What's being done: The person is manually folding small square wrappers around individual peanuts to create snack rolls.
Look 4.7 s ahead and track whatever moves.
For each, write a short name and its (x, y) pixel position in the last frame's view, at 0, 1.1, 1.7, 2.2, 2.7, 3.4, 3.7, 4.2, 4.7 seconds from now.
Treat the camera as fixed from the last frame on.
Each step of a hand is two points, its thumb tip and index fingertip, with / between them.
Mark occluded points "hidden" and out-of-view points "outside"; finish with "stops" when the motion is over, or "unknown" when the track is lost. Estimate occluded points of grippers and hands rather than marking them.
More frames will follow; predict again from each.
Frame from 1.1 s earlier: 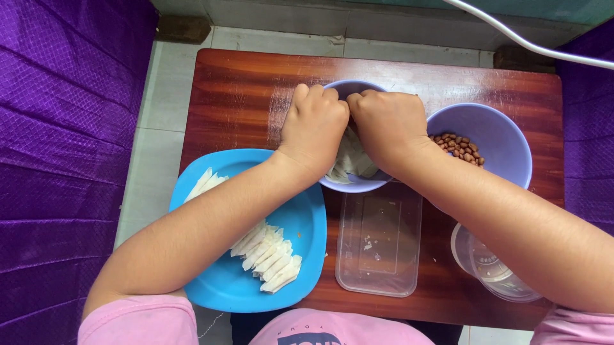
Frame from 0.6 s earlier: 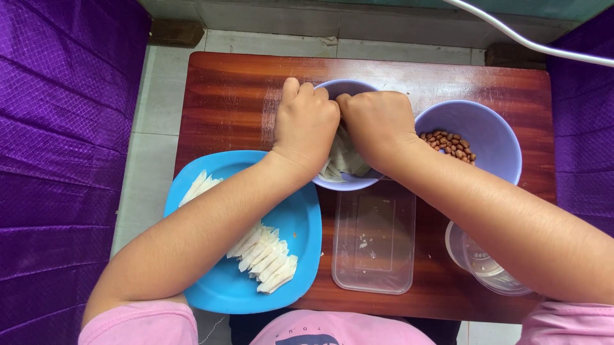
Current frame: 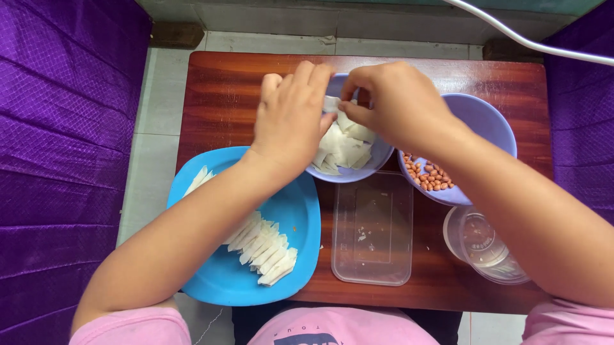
small white wrapper: (332, 104) (379, 264) (377, 249) (376, 236) stops
left hand: (325, 120)/(323, 89) (364, 263)/(379, 245) (376, 259)/(368, 249) (367, 244)/(372, 233) (392, 265)/(392, 257) (412, 160)/(413, 167) (407, 156)/(410, 160) (406, 153)/(411, 160) (426, 231)/(419, 233)
right hand: (348, 105)/(354, 103) (396, 262)/(383, 246) (396, 259)/(388, 244) (383, 260)/(383, 243) (425, 275)/(425, 264) (445, 172)/(446, 173) (441, 160)/(444, 160) (441, 162)/(443, 157) (442, 224)/(448, 212)

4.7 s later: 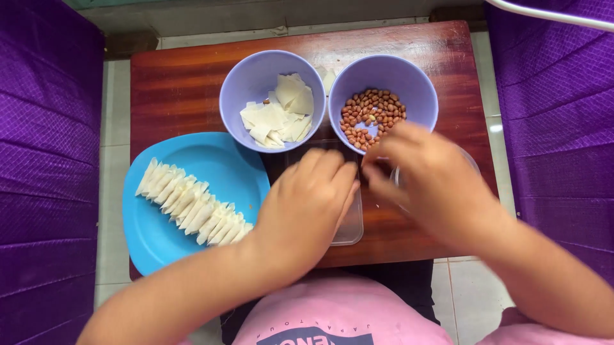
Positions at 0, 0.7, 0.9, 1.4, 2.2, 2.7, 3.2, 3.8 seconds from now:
left hand: (353, 180)/(346, 183) (324, 226)/(325, 222) (325, 230)/(324, 226) (325, 230)/(322, 229) (322, 231)/(324, 230) (323, 228)/(323, 225) (324, 224)/(320, 220) (328, 224)/(326, 220)
right hand: (369, 173)/(371, 161) (333, 217)/(333, 216) (331, 224)/(333, 221) (330, 228)/(329, 225) (334, 226)/(331, 223) (334, 227)/(331, 222) (335, 224)/(329, 220) (336, 223)/(336, 219)

